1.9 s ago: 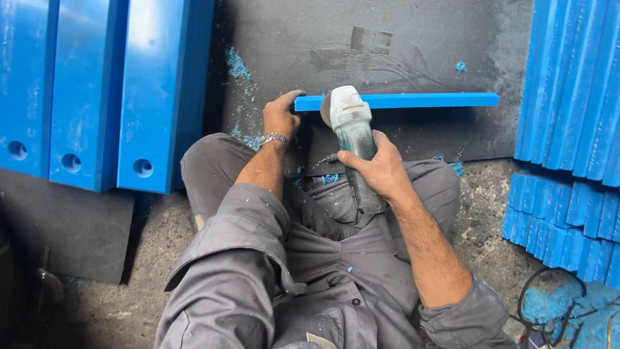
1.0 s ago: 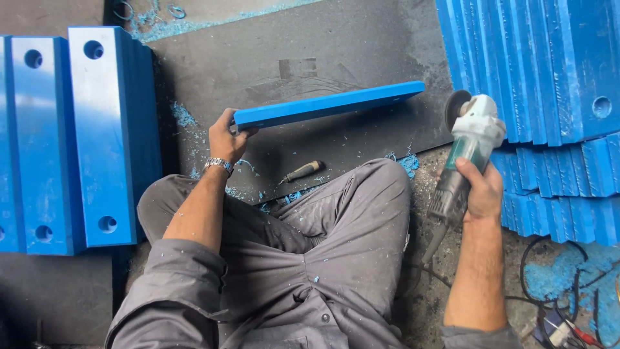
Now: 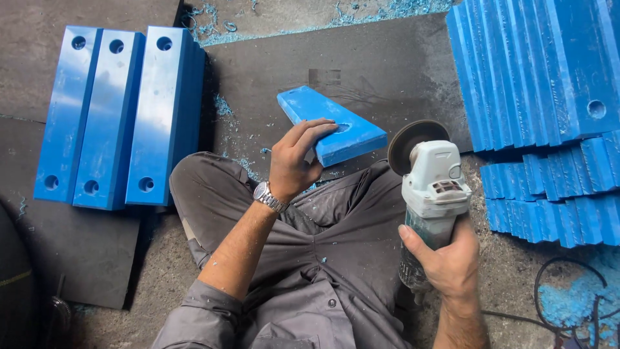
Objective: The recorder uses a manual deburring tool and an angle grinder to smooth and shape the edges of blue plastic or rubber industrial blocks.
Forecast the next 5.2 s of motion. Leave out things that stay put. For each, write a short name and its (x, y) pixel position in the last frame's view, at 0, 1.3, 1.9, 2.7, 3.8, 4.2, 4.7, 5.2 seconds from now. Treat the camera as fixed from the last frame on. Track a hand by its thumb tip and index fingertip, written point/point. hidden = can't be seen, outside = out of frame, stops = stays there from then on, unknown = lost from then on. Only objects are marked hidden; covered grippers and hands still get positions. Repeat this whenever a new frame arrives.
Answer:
blue plastic block with two holes: (327, 121) (317, 120) (316, 119) (321, 129) (357, 114) (380, 100) (340, 109) (346, 117)
angle grinder: (431, 204) (406, 199) (388, 203) (411, 233) (484, 246) (482, 225) (465, 155) (450, 120)
left hand: (321, 155)/(332, 125) (326, 154)/(332, 128) (322, 155)/(332, 127) (328, 169)/(335, 142) (360, 135)/(375, 105) (361, 98)/(365, 90) (333, 119)/(334, 105) (315, 127)/(308, 116)
right hand: (404, 232)/(436, 197) (377, 227)/(412, 196) (365, 233)/(400, 200) (389, 265)/(416, 227) (471, 251)/(482, 236) (468, 231)/(473, 223) (447, 162)/(467, 154) (433, 129)/(452, 126)

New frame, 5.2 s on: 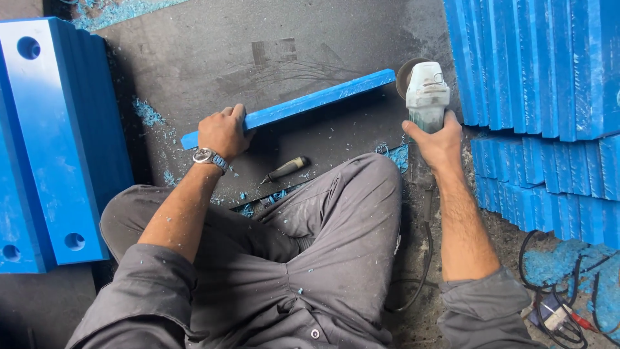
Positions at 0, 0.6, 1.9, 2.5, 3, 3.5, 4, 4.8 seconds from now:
blue plastic block with two holes: (291, 109) (290, 109) (290, 108) (286, 109) (280, 106) (292, 102) (269, 103) (272, 99)
angle grinder: (426, 109) (423, 101) (409, 100) (373, 113) (314, 131) (278, 140) (280, 131) (207, 148)
left hand: (252, 130)/(239, 117) (250, 131)/(242, 119) (251, 131)/(241, 119) (249, 128)/(241, 118) (220, 128)/(221, 117) (204, 129)/(202, 121) (179, 144)/(182, 128) (192, 146)/(188, 119)
right hand: (405, 124)/(427, 113) (403, 114)/(428, 100) (390, 116)/(419, 105) (357, 132)/(387, 116) (302, 153)/(330, 126) (266, 165)/(293, 132) (266, 154)/(293, 125) (206, 177)/(225, 137)

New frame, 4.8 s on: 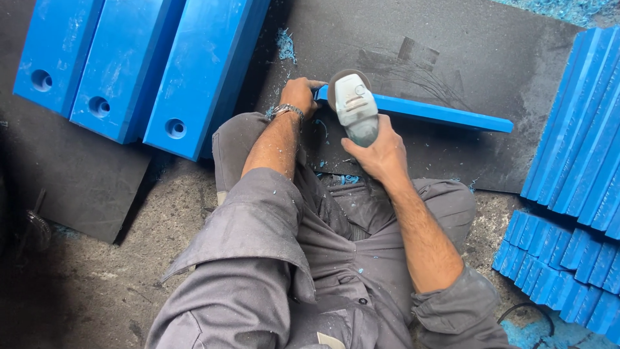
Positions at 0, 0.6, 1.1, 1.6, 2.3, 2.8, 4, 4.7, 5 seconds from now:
blue plastic block with two holes: (412, 111) (411, 110) (413, 112) (413, 111) (413, 121) (405, 124) (528, 224) (499, 210) (500, 207)
angle grinder: (357, 119) (350, 122) (377, 144) (373, 139) (409, 153) (534, 190) (539, 314) (527, 314) (505, 305)
left hand: (314, 107)/(326, 84) (315, 106)/(324, 85) (315, 108)/(325, 86) (316, 108)/(326, 85) (316, 112)/(326, 92) (318, 116)/(324, 97) (489, 247)/(549, 229) (493, 247)/(526, 235) (492, 243)/(530, 235)
right hand: (344, 142)/(373, 119) (338, 146)/(365, 123) (363, 156)/(380, 142) (358, 143)/(380, 136) (397, 155)/(412, 153) (532, 182)/(530, 185) (505, 330)/(540, 304) (487, 331)/(538, 307) (467, 330)/(516, 302)

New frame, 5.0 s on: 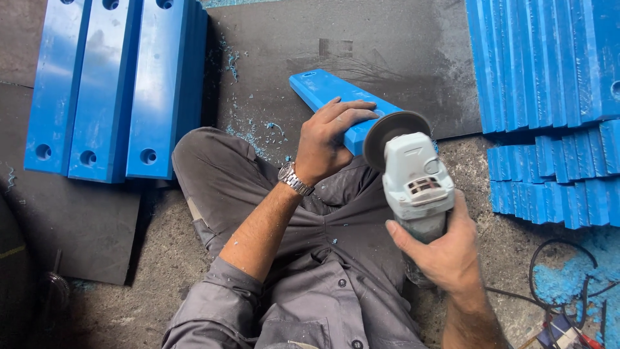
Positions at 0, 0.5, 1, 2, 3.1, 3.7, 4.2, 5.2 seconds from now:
blue plastic block with two holes: (344, 105) (339, 112) (301, 128) (289, 114) (368, 107) (364, 109) (361, 106) (367, 107)
angle grinder: (418, 194) (520, 218) (483, 235) (482, 230) (383, 208) stops
manual deburring tool: (328, 154) (328, 154) (328, 154) (328, 154) (338, 149) (323, 115) (323, 112) hidden
left hand: (366, 138)/(372, 114) (327, 141)/(307, 104) (239, 191)/(256, 163) (236, 144)/(236, 137) (309, 128)/(294, 107) (313, 142)/(294, 105) (309, 140)/(295, 105) (310, 134)/(300, 105)
right hand: (392, 226)/(429, 188) (512, 241)/(499, 214) (446, 254)/(486, 242) (453, 252)/(480, 245) (335, 155)/(336, 145) (319, 118)/(318, 111) (321, 114)/(320, 109) (317, 121)/(319, 116)

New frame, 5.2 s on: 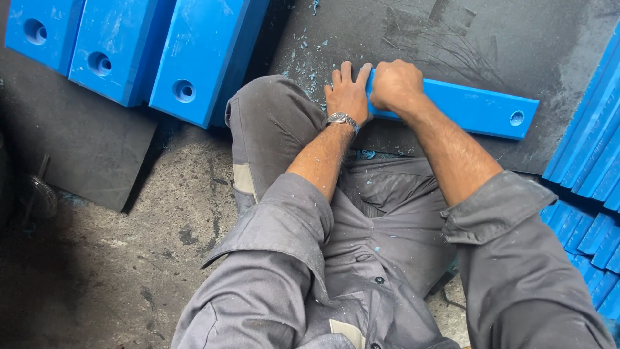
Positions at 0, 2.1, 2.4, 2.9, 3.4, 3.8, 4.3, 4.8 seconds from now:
blue plastic block with two holes: (451, 107) (373, 97) (375, 97) (375, 93) (380, 93) (377, 93) (382, 94) (452, 83)
manual deburring tool: hidden (438, 144) (460, 133) (445, 110) (471, 117) (474, 124) (479, 134) (482, 169)
left hand: (363, 103)/(369, 62) (333, 106)/(350, 58) (373, 124)/(391, 74) (374, 122)/(393, 73) (374, 124)/(394, 73) (374, 116)/(393, 72) (371, 120)/(399, 70) (446, 94)/(430, 72)
right hand: (381, 94)/(385, 86) (441, 150)/(444, 144) (456, 133)/(465, 125) (446, 109)/(454, 108) (461, 120)/(472, 118) (439, 119)/(451, 120) (485, 134)/(484, 139) (486, 174)/(486, 174)

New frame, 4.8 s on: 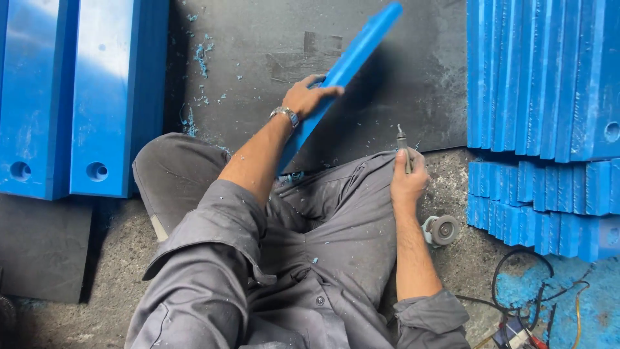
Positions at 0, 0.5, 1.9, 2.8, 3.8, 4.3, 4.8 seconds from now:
blue plastic block with two holes: (337, 85) (296, 91) outside outside outside outside hidden
manual deburring tool: (403, 149) (406, 148) (423, 125) (414, 123) (405, 120) (388, 152) (296, 149)
left hand: (336, 96)/(325, 82) (286, 77)/(310, 79) (43, 102)/outside (36, 140)/outside (25, 150)/outside (356, 173)/(351, 163) (301, 155)/(294, 144)
right hand: (402, 152)/(407, 152) (401, 148)/(408, 145) (420, 136)/(430, 131) (409, 130)/(421, 128) (403, 130)/(412, 126) (385, 158)/(391, 151) (375, 217)/(391, 201)

